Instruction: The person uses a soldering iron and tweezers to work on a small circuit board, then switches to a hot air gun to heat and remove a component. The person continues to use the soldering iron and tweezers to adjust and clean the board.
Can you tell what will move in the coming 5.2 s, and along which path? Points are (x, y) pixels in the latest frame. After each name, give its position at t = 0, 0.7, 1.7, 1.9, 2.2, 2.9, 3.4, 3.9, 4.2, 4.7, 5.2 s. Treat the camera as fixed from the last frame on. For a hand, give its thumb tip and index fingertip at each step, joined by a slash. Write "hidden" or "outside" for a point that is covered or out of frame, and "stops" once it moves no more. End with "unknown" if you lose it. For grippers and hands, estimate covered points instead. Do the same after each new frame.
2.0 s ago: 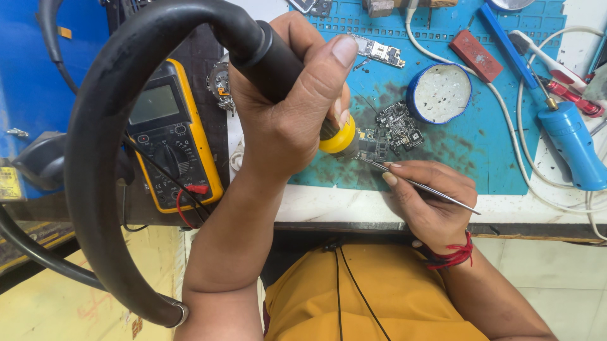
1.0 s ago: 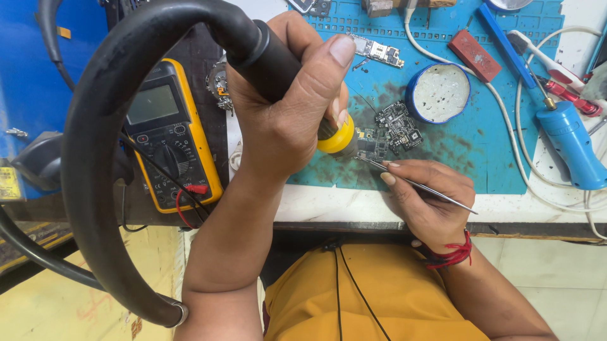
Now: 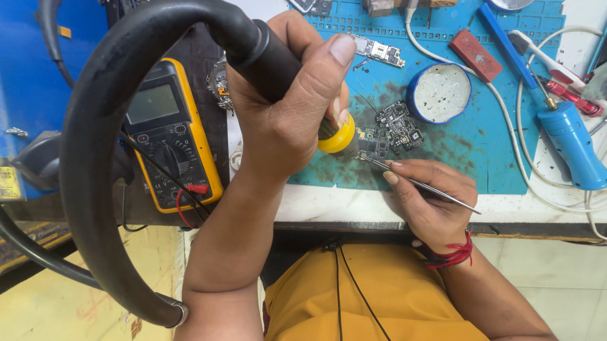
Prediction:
black hot air gun with yellow collar: (330, 129) (330, 129) (328, 128) (328, 128) (327, 129) (285, 229) outside (40, 142) (29, 176) stops
metal tweezers: (420, 186) (421, 186) (419, 184) (419, 184) (421, 184) (444, 175) (444, 176) (442, 177) (438, 172) (401, 194) (406, 196)
small green circuit board: (373, 145) (373, 145) (373, 145) (373, 145) (373, 145) (373, 145) (373, 145) (373, 145) (373, 145) (360, 145) (364, 155)
right hand: (391, 175)/(396, 165) (391, 176)/(396, 165) (390, 175)/(396, 165) (390, 175)/(395, 165) (391, 175)/(396, 164) (420, 166)/(426, 151) (421, 166)/(426, 153) (413, 170)/(420, 154) (416, 165)/(423, 145) (383, 178)/(387, 162) (385, 187)/(402, 154)

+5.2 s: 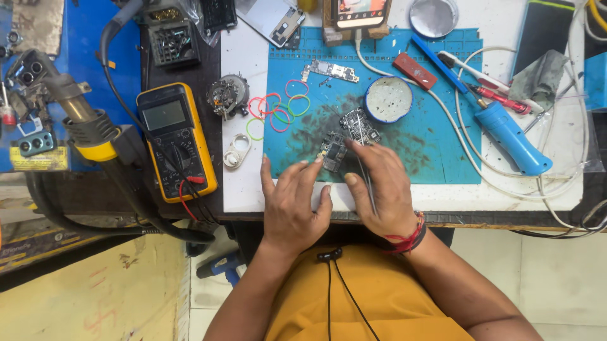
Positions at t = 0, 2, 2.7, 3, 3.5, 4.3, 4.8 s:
metal tweezers: (366, 180) (300, 152) (295, 152) (302, 155) (305, 158) stops
green soldering iron: hidden outside (408, 198) (405, 198) stops
left hand: (325, 187)/(317, 156) (317, 159)/(313, 149) (316, 153)/(311, 149) (322, 156)/(315, 153) stops
right hand: (351, 176)/(357, 145) (579, 160)/(595, 155) (382, 183)/(389, 174) (379, 186)/(385, 180) (376, 187)/(381, 182) stops

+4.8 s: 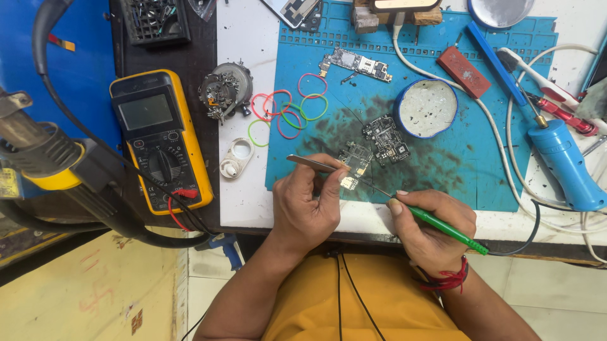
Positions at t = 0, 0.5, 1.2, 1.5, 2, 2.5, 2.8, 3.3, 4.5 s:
metal tweezers: (321, 167) (321, 167) (319, 166) (319, 166) (320, 165) (295, 165) (250, 168) (263, 165) (309, 214)
small green circuit board: (355, 166) (355, 166) (355, 166) (355, 166) (355, 166) (355, 166) (337, 170) (347, 173) (355, 176)
green soldering iron: (430, 219) (430, 220) (431, 220) (427, 219) (426, 218) (417, 218) (358, 184) (381, 212) (420, 215)
left hand: (343, 169)/(335, 163) (342, 168)/(335, 163) (342, 168)/(335, 163) (342, 168)/(335, 163) (342, 168)/(335, 162) (324, 167)/(316, 159) (272, 167)/(263, 157) (292, 166)/(282, 154) (332, 196)/(318, 196)
right hand: (395, 200)/(403, 194) (396, 201)/(404, 195) (396, 200)/(404, 194) (395, 200)/(403, 194) (395, 200)/(402, 194) (392, 194)/(391, 179) (358, 184)/(341, 150) (348, 191)/(368, 164) (388, 196)/(398, 195)

